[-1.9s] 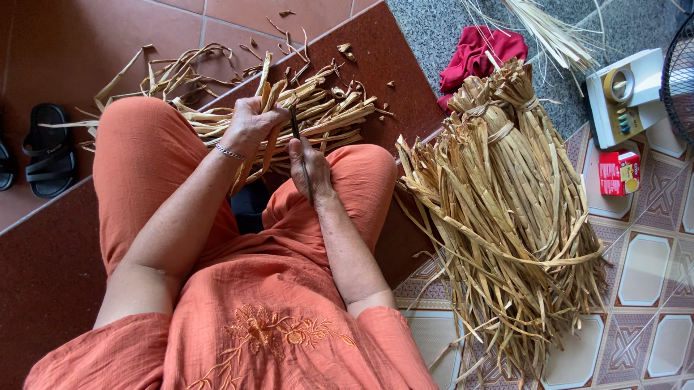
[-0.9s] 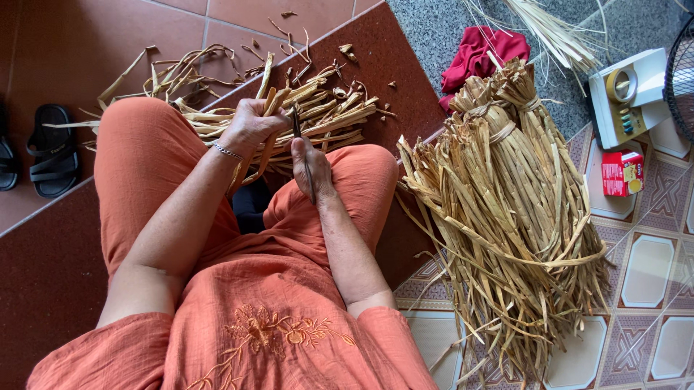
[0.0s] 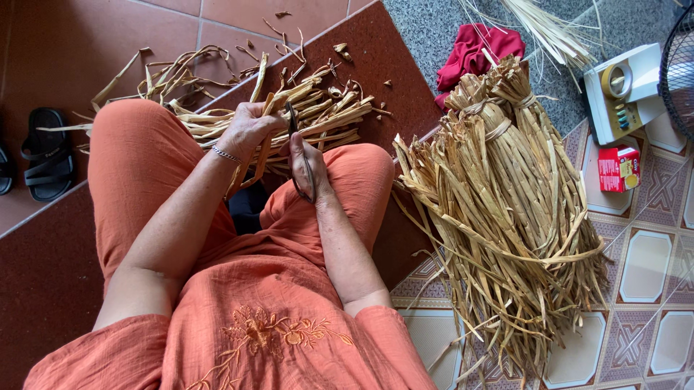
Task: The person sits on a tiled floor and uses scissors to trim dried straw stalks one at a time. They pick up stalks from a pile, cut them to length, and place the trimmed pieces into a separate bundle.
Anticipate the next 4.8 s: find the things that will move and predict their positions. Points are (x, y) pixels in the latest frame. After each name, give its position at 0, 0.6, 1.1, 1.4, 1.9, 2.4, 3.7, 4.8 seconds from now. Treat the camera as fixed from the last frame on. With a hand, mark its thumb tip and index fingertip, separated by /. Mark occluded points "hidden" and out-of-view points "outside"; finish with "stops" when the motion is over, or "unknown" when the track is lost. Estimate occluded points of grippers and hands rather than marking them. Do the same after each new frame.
dark metal scissors: (296, 141) (320, 137) (323, 136) (311, 140) (384, 143) (571, 201) (451, 294) (374, 177)
long dried straw stalks: (261, 139) (267, 148) (279, 147) (273, 139) (296, 143) (345, 126) (330, 135) (284, 172)
left hand: (285, 119)/(286, 120) (290, 129)/(292, 128) (297, 137)/(304, 123) (291, 136)/(293, 121) (301, 150)/(296, 140) (271, 132)/(265, 97) outside (316, 99)/(318, 99)
right hand: (296, 133)/(285, 151) (326, 119)/(299, 136) (306, 123)/(305, 118) (282, 133)/(291, 121) (374, 121)/(364, 132) (589, 171)/(563, 174) (460, 281)/(451, 277) (364, 182)/(372, 148)

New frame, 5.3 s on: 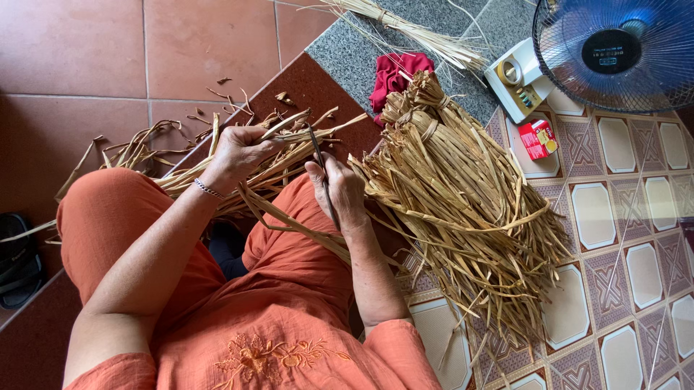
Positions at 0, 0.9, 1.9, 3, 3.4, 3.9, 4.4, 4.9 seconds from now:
dark metal scissors: (322, 168) (318, 175) (323, 176) (282, 195) (280, 192) (331, 173) (305, 205) (300, 195)
long dried straw stalks: (260, 204) (264, 206) (276, 213) (251, 233) (251, 231) (255, 235) (247, 233) (252, 221)
left hand: (281, 142)/(282, 144) (285, 151)/(289, 150) (298, 168)/(292, 167) (254, 172)/(258, 169) (255, 173)/(260, 169) (245, 172)/(251, 170) (212, 161)/(221, 160) (212, 165)/(223, 164)
right hand: (310, 164)/(319, 154) (318, 175)/(308, 177) (327, 171)/(308, 184) (279, 193)/(274, 183) (276, 191)/(269, 184) (350, 156)/(310, 158) (321, 187)/(286, 192) (303, 184)/(283, 186)

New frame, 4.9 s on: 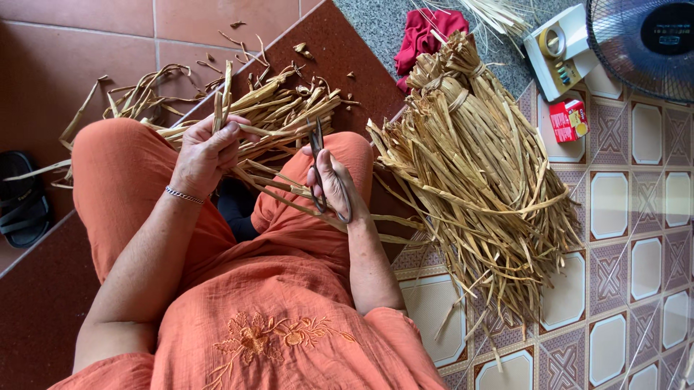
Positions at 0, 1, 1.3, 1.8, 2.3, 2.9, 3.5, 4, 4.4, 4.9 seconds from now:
dark metal scissors: (321, 163) (294, 172) (294, 162) (290, 163) (288, 162) (291, 163) (303, 161) (302, 167) (295, 171) (290, 170)
long dried straw stalks: (271, 186) (277, 200) (278, 196) (274, 192) (269, 194) stops
left hand: (232, 123)/(243, 122) (273, 145)/(273, 126) (275, 137)/(272, 125) (270, 130)/(270, 132) (270, 132)/(267, 134) (272, 139)/(269, 139) (272, 137)/(274, 139) (274, 141)/(274, 143) stops
right hand: (327, 151)/(303, 151) (284, 160)/(293, 162) (283, 153)/(287, 150) (279, 152)/(281, 156) (286, 152)/(279, 164) (286, 158)/(280, 165) (300, 157)/(285, 151) (293, 161)/(287, 158) (289, 165)/(284, 156) (285, 167)/(280, 164)

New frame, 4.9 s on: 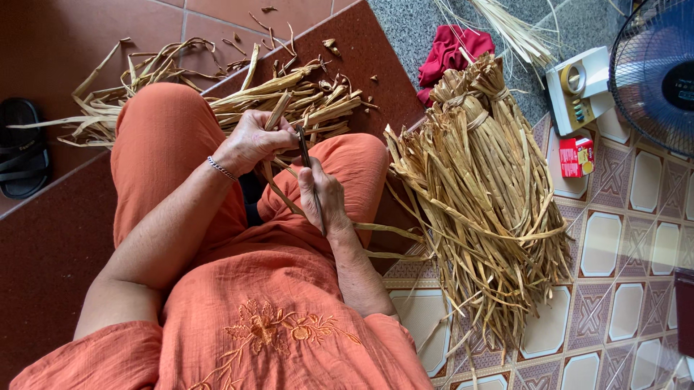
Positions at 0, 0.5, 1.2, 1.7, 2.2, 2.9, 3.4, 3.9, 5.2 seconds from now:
dark metal scissors: (308, 169) (356, 156) (297, 170) (313, 163) (419, 215) (517, 263) (522, 264) (499, 279) (307, 140)
long dried straw stalks: (280, 193) (286, 197) (281, 169) (304, 162) (387, 197) (458, 226) (461, 214) (462, 205) hidden
left hand: (297, 138)/(291, 140) (294, 136)/(293, 134) (215, 77)/(241, 75) (229, 78)/(226, 64) (242, 109)/(236, 88) (348, 182)/(355, 160) (399, 189)/(411, 177) (432, 149)/(441, 141) (257, 103)/(255, 96)
right hand: (306, 166)/(298, 161) (370, 140)/(338, 146) (272, 180)/(281, 161) (292, 164)/(295, 161) unknown

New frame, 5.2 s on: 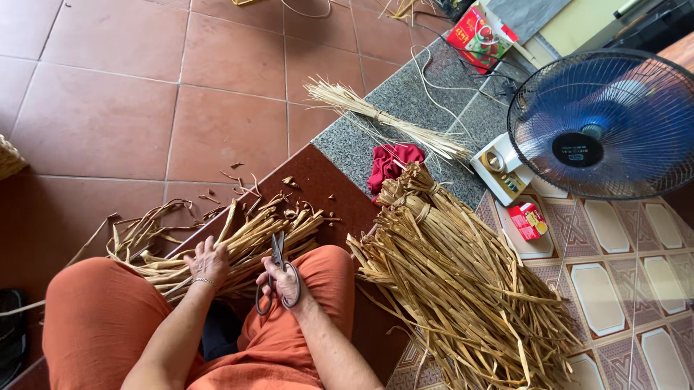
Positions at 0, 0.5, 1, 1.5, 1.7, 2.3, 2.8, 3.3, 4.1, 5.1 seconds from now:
dark metal scissors: (278, 269) (284, 254) (276, 273) (283, 273) (283, 273) (279, 275) (272, 279) (266, 280) (297, 264) (288, 255)
thick tan straw stalks: hidden (260, 259) (256, 262) (257, 264) (253, 267) (245, 258) (248, 260) (239, 260) (207, 274) (246, 263)
left hand: (230, 246)/(228, 240) (259, 276)/(256, 267) (260, 258)/(266, 256) (255, 259)/(261, 253) (254, 265)/(259, 259) (252, 259)/(249, 236) (252, 265)/(253, 240) (252, 256)/(250, 253) (225, 238)/(223, 237) (256, 251)/(260, 249)
right hand: (269, 258)/(264, 260) (262, 246)/(268, 241) (254, 273)/(259, 258) (259, 272)/(269, 262) (259, 273)/(271, 262) (266, 268)/(262, 258) (261, 269)/(263, 257) (256, 268)/(258, 271) (318, 246)/(281, 255) (280, 249)/(271, 247)

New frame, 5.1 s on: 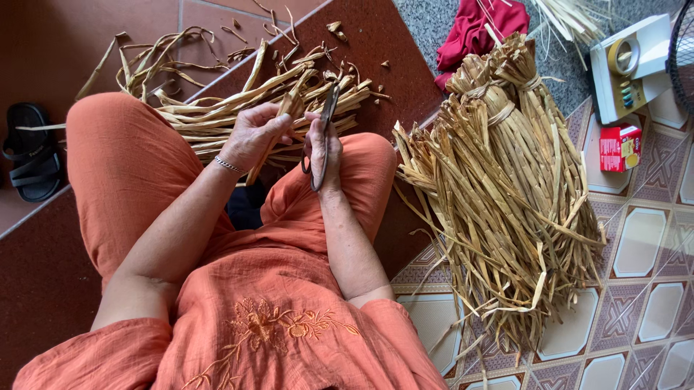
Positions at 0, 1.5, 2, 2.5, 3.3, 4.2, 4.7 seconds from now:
dark metal scissors: (323, 130) (277, 144) (285, 148) (276, 151) (278, 148) (283, 147) (285, 147)
thick tan straw stalks: (274, 130) (252, 123) (249, 122) (249, 124) (254, 123) stops
left hand: (286, 118)/(292, 115) (258, 98)/(263, 103) (251, 94)/(255, 98) (248, 97)/(252, 99) (257, 104)/(262, 104) (269, 113)/(275, 113) (268, 118)/(270, 115)
right hand: (315, 121)/(304, 116) (261, 141)/(281, 125) (269, 141)/(283, 130) (259, 149)/(276, 133) (265, 145)/(278, 141) (275, 139)/(279, 136) (278, 137)/(275, 141)

